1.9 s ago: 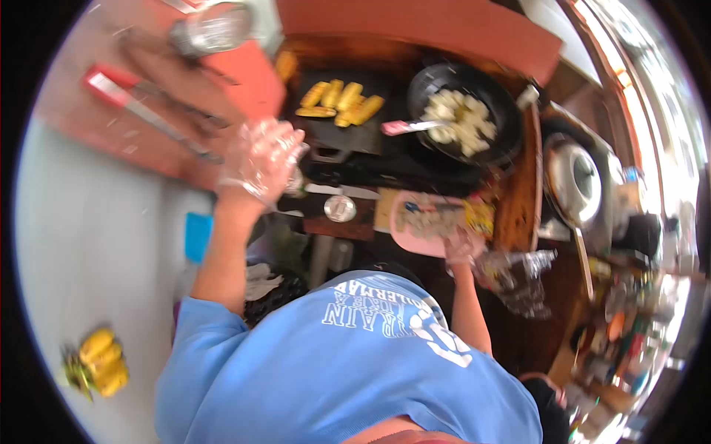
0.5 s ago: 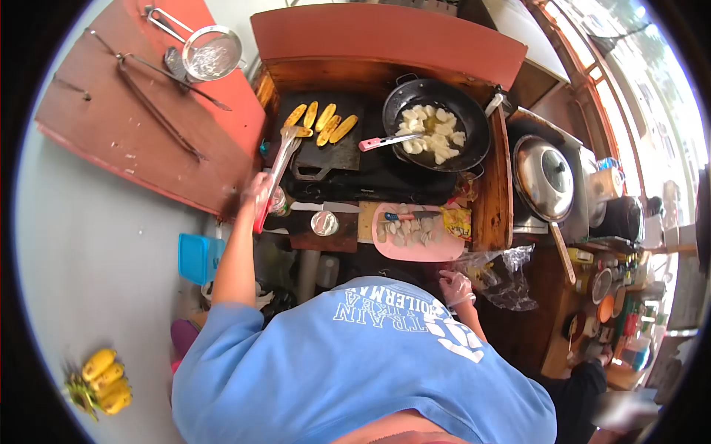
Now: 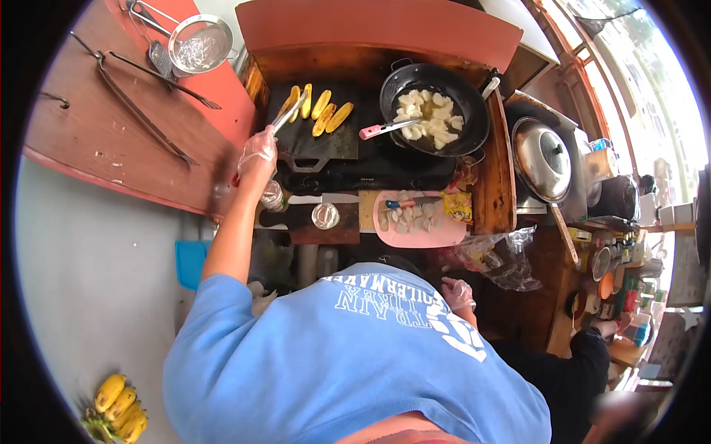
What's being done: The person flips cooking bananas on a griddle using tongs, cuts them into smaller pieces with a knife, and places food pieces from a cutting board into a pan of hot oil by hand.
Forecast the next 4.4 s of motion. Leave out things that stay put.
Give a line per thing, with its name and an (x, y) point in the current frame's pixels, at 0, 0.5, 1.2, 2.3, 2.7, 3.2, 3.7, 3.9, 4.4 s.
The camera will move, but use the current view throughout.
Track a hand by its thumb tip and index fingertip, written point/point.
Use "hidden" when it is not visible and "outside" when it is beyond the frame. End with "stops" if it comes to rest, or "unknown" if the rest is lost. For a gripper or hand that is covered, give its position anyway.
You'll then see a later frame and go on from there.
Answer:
red-handled metal tongs: (274, 129) (257, 144) (253, 156) (282, 141) (286, 182) (317, 167) (299, 144) (312, 148) (266, 149)
peeled grilled banana: (307, 101) (307, 120) (307, 120) (315, 117) (306, 129) (313, 139) (307, 117) stops
left hand: (270, 137)/(271, 133) (257, 159)/(248, 156) (247, 172)/(244, 172) (274, 150)/(274, 138) (284, 194)/(282, 195) (319, 162)/(321, 166) (297, 149)/(294, 154) (302, 152)/(297, 157) (266, 154)/(267, 158)

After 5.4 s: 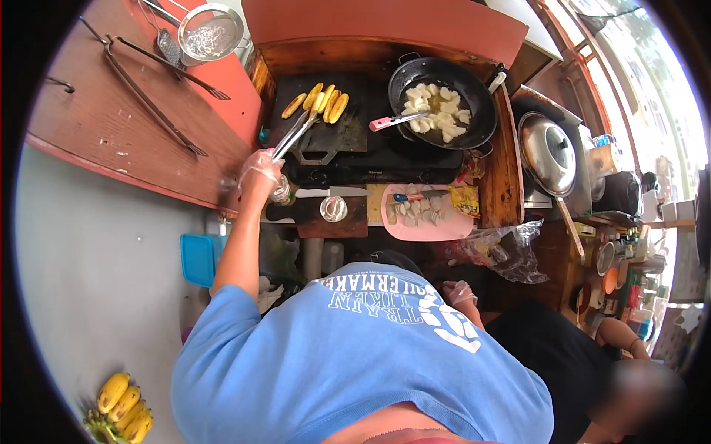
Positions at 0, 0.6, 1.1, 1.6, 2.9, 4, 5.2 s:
red-handled metal tongs: (283, 144) (284, 123) (275, 126) (309, 142) (287, 161) (176, 133) (140, 128)
peeled grilled banana: (317, 105) (296, 119) stops
left hand: (278, 162)/(269, 151) (283, 135)/(275, 136) (272, 136)/(268, 146) (311, 139)/(310, 147) (280, 183)/(277, 175) (142, 160)/(158, 144) (366, 149)/(355, 125)
right hand: (444, 287)/(445, 284) (443, 297)/(444, 294) (441, 304)/(442, 300) (445, 298)/(446, 295) (446, 297)/(445, 294) (555, 296)/(555, 294) (450, 278)/(450, 272)

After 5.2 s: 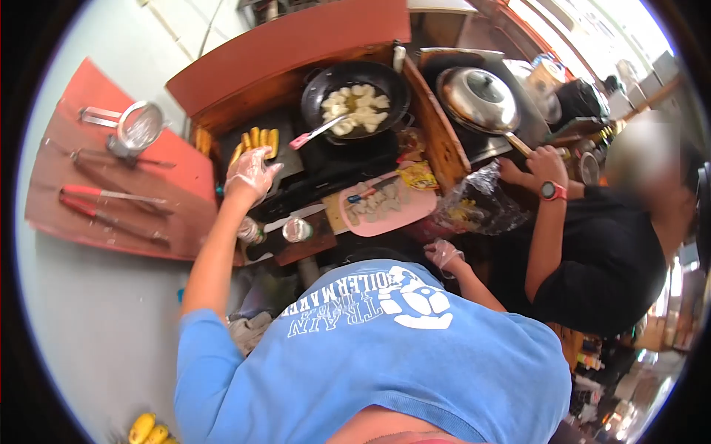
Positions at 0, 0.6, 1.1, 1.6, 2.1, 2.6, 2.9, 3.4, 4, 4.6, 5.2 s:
metal spatula with pink handle: (322, 129) (340, 94) (322, 97) (304, 97) (308, 113) (310, 109) (295, 111) (330, 133) (326, 111) (325, 114) (317, 110)
left hand: (279, 166)/(266, 150) (321, 99)/(317, 103) (296, 119)/(297, 116) (281, 118)/(278, 120) (287, 128)/(290, 125) (296, 128)/(295, 130) (281, 124)/(283, 127) (309, 146)/(311, 148) (312, 121)/(311, 123) (305, 122)/(297, 128) (296, 117)/(298, 120)
right hand: (428, 254)/(428, 249) (440, 163)/(445, 178) (446, 193)/(453, 202) (460, 238)/(464, 252) (445, 247)/(451, 255) (435, 254)/(442, 262) (434, 259)/(441, 267) (437, 240)/(443, 246) (432, 240)/(437, 243) (413, 247)/(420, 251) (406, 249)/(413, 251)

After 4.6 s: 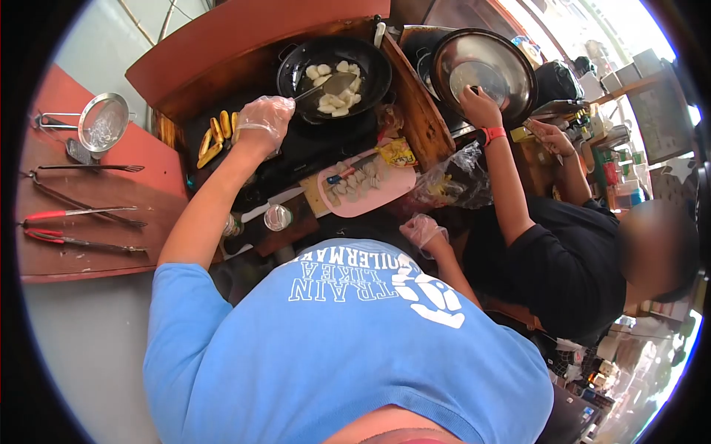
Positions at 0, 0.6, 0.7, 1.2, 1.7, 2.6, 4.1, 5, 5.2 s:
metal spatula with pink handle: (309, 93) (295, 89) (290, 85) (273, 76) (278, 79) (291, 97) stops
left hand: (293, 103)/(282, 110) (277, 97)/(278, 101) (272, 90)/(272, 94) (250, 88)/(251, 91) (257, 92)/(259, 92) (278, 96)/(265, 94) (359, 176)/(350, 175) (80, 251)/(77, 238) (131, 234)/(128, 231)
right hand: (403, 226)/(409, 229) (396, 229)/(402, 231) (395, 228)/(401, 232) (391, 222)/(397, 225) (385, 222)/(392, 225) (373, 185)/(383, 165) (375, 184)/(381, 166) (352, 194)/(351, 192) (344, 192)/(344, 189)

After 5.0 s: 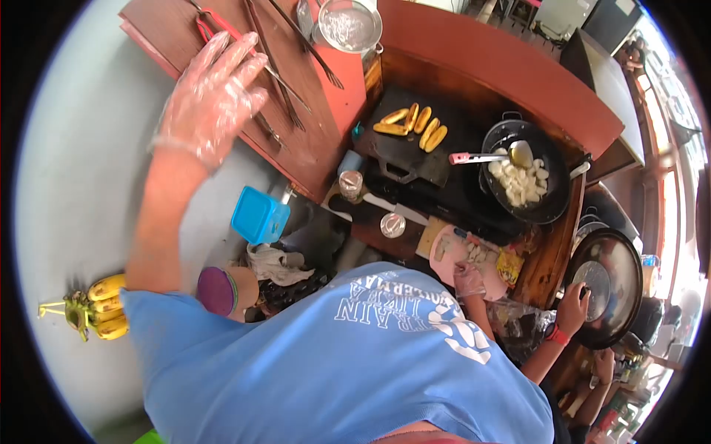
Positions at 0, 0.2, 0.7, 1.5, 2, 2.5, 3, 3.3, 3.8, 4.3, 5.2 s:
kitchen knife: (394, 209) (394, 209) (397, 209) (369, 145) (381, 147) (376, 150) (389, 147) (388, 151) (377, 139) (380, 137) (381, 144)
peeled grilled banana: (390, 129) (390, 129) (390, 129) (390, 129) (390, 127) (389, 129) (388, 128) (389, 128) (404, 147) stops
left hand: (246, 104)/(253, 91) (307, 144)/(306, 137) (378, 205)/(381, 202) (366, 164)/(362, 145) (376, 160)/(373, 140) (367, 162)/(366, 145) (382, 167)/(382, 146) (380, 149)/(381, 169) (364, 147)/(368, 143) (369, 146)/(374, 135) (370, 150)/(375, 141)
right hand: (458, 267)/(458, 264) (455, 259)/(455, 256) (458, 291)/(460, 288) (456, 307)/(458, 302) (455, 308)/(456, 304) (456, 305)/(457, 302) (456, 304)/(457, 302) (457, 306)/(457, 305) (456, 314)/(457, 312) (447, 323)/(450, 322) (445, 321)/(447, 320)

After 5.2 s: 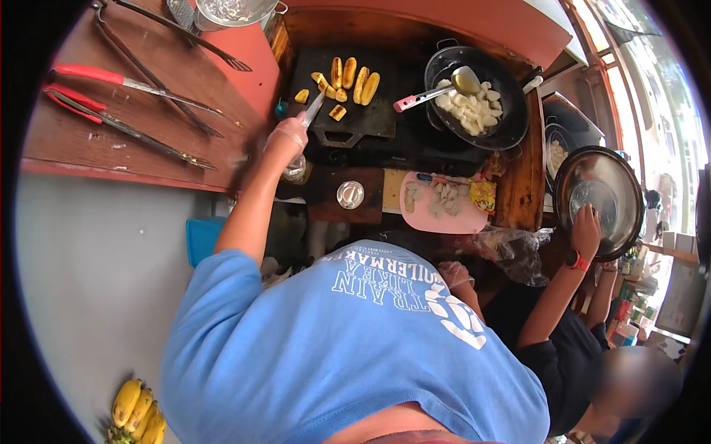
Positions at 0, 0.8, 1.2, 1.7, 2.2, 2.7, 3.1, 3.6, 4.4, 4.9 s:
kitchen knife: (311, 113) (320, 77) (314, 83) (301, 89) (311, 94) (321, 89) (320, 82) (298, 83) (309, 92) (312, 73)
peeled grilled banana: (323, 85) (328, 86) (331, 90) stops
left hand: (302, 124)/(303, 113) (309, 86)/(314, 76) (303, 90)/(304, 89) (291, 97)/(291, 91) (300, 104)/(302, 95) (309, 100)/(313, 93) (304, 93)/(309, 83) (290, 93)/(290, 87) (299, 110)/(300, 100) (303, 92)/(303, 79)
right hand: (440, 269)/(441, 267) (441, 280)/(442, 278) (439, 279)/(441, 281) (438, 278)/(438, 276) (440, 274)/(439, 273) (439, 279)/(440, 277) (440, 276)/(438, 275) (437, 279)/(437, 277) (495, 147)/(494, 143) (492, 85)/(489, 78)

